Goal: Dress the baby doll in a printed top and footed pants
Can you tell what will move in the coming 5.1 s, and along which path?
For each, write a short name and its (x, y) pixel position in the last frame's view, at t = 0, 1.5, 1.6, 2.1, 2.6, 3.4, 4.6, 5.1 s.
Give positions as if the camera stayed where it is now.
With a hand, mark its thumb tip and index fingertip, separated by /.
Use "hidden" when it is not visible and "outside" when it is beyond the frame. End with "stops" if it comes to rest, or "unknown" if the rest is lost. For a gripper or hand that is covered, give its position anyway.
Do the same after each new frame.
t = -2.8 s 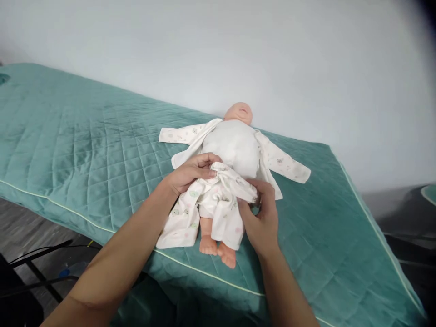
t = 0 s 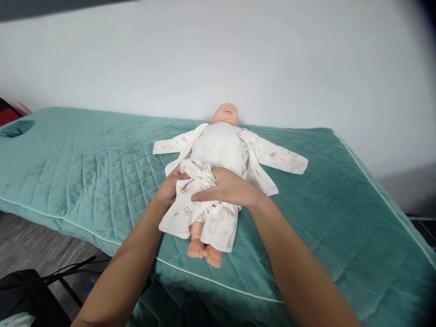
white printed baby pants: (203, 204) (205, 237) (205, 236) (207, 229) (198, 225) (195, 218) (196, 209) (200, 204)
left hand: (196, 176)/(196, 167) (179, 264)/(180, 250) (178, 257)/(180, 249) (183, 233)/(185, 228) (176, 202)/(174, 199) (186, 186)/(184, 183) (173, 184)/(174, 190) (173, 178)/(167, 180)
right hand: (192, 197)/(188, 183) (207, 221)/(206, 216) (205, 220)/(206, 216) (202, 218)/(203, 210) (201, 227)/(198, 209) (193, 211)/(198, 205) (210, 186)/(211, 184) (213, 181)/(207, 176)

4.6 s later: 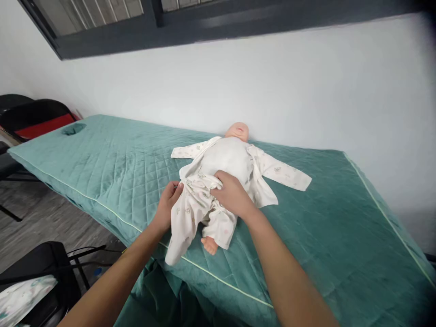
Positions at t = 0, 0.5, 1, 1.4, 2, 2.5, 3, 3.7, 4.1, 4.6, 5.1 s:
white printed baby pants: (201, 209) (205, 206) (205, 210) (208, 209) (210, 206) (211, 209) stops
white printed long-sleeved baby top: (228, 164) (228, 164) (228, 164) (228, 164) (228, 164) (229, 167) (225, 168) (225, 166) (225, 164) (221, 156) (221, 156)
left hand: (185, 182)/(185, 189) (185, 179)/(180, 180) (190, 202)/(187, 212) (189, 187)/(188, 191) (183, 166)/(183, 174) (207, 149)/(205, 149) (196, 145)/(193, 148) (193, 149)/(194, 146) (205, 155)/(207, 159) (208, 157)/(204, 160) (211, 152)/(204, 158)
right hand: (215, 188)/(216, 187) (218, 185)/(213, 180) (205, 204)/(207, 201) (211, 188)/(211, 189) (219, 184)/(216, 177) (255, 161)/(261, 159) (264, 161)/(265, 169) (275, 169)/(272, 166) (257, 179)/(252, 183) (256, 177)/(248, 179) (214, 194)/(219, 195)

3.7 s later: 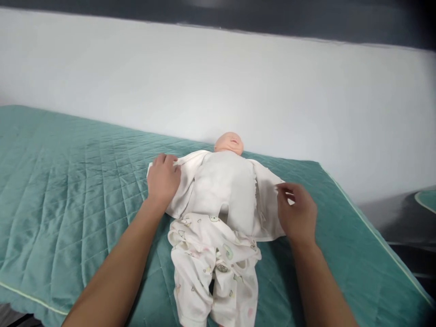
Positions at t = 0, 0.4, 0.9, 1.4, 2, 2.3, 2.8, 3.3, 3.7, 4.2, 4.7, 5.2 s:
white printed baby pants: (215, 262) (215, 262) (215, 262) (212, 267) (213, 266) (214, 265) (214, 267) (214, 270) (215, 274) stops
left hand: (177, 166)/(177, 161) (195, 175)/(197, 179) (203, 182)/(197, 186) (206, 174)/(196, 182) (208, 176)/(201, 184) (218, 227)/(220, 226) (219, 227)/(218, 225) (228, 215)/(221, 222) (233, 210)/(234, 216) (232, 201)/(233, 201) (232, 206)/(236, 208) (230, 212)/(226, 222)
right hand: (282, 193)/(276, 188) (260, 203)/(255, 209) (265, 207)/(256, 211) (221, 244)/(230, 246) (228, 239)/(230, 241) (229, 228)/(228, 231) (226, 228)/(225, 230) (232, 216)/(227, 217) (242, 209)/(235, 212) (251, 204)/(240, 203) (246, 207)/(234, 205) (238, 214)/(231, 215)

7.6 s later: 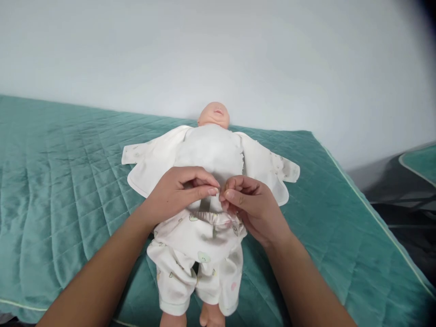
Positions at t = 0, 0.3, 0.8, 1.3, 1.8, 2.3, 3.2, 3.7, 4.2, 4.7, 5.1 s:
white printed baby pants: (198, 254) (198, 254) (198, 254) (198, 254) (197, 253) (200, 240) (198, 229) (197, 238) (197, 227) (200, 225) (201, 226)
left hand: (217, 188)/(216, 189) (213, 191)/(213, 191) (181, 144)/(170, 166) (180, 160)/(176, 180) (205, 235)/(197, 224) (213, 189)/(205, 195) (182, 170)/(170, 183) (189, 195)/(175, 191) (178, 161)/(170, 163) (182, 164)/(175, 164) (178, 172)/(179, 165)
right hand: (222, 189)/(226, 196) (225, 181)/(223, 181) (245, 172)/(246, 186) (293, 156)/(277, 204) (289, 157)/(267, 198) (214, 200)/(211, 189) (241, 178)/(245, 165) (222, 185)/(220, 178) (226, 182)/(229, 174) (238, 175)/(241, 163) (238, 179)/(239, 172)

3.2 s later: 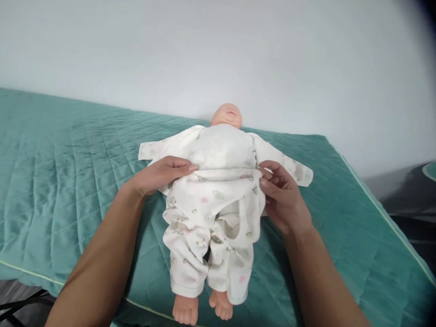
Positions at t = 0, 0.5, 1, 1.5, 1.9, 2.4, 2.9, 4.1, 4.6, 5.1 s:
left hand: (198, 168)/(185, 180) (203, 192)/(190, 188) (192, 159)/(185, 161) (195, 163)/(189, 162) (191, 170)/(192, 164) (193, 177)/(195, 171) (197, 171)/(204, 159) (194, 180)/(201, 173) (193, 174)/(197, 160) (192, 170)/(193, 162)
right hand: (256, 179)/(260, 167) (236, 185)/(234, 178) (240, 182)/(242, 175) (252, 176)/(255, 165) (251, 180)/(251, 173) (245, 186)/(249, 175) (249, 181)/(251, 172) (248, 181)/(247, 174) (253, 175)/(251, 172) (251, 176)/(248, 170)

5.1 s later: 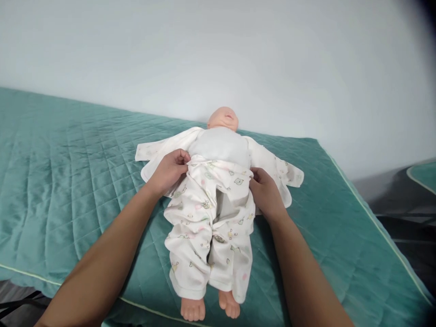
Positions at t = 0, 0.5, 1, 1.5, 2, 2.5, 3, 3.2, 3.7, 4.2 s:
left hand: (189, 171)/(189, 162) (186, 169)/(189, 160) (196, 170)/(199, 162) (198, 172)/(204, 162) (200, 170)/(210, 163) (203, 165)/(207, 153) (191, 165)/(193, 157) (190, 161)/(195, 150) (192, 161)/(203, 156) (202, 159)/(206, 158)
right hand: (246, 176)/(243, 171) (245, 179)/(241, 171) (242, 179)/(240, 171) (241, 183)/(236, 173) (244, 183)/(236, 178) (240, 176)/(232, 168) (247, 179)/(244, 174) (250, 177)/(251, 170) (240, 178)/(246, 172) (239, 174)/(247, 178)

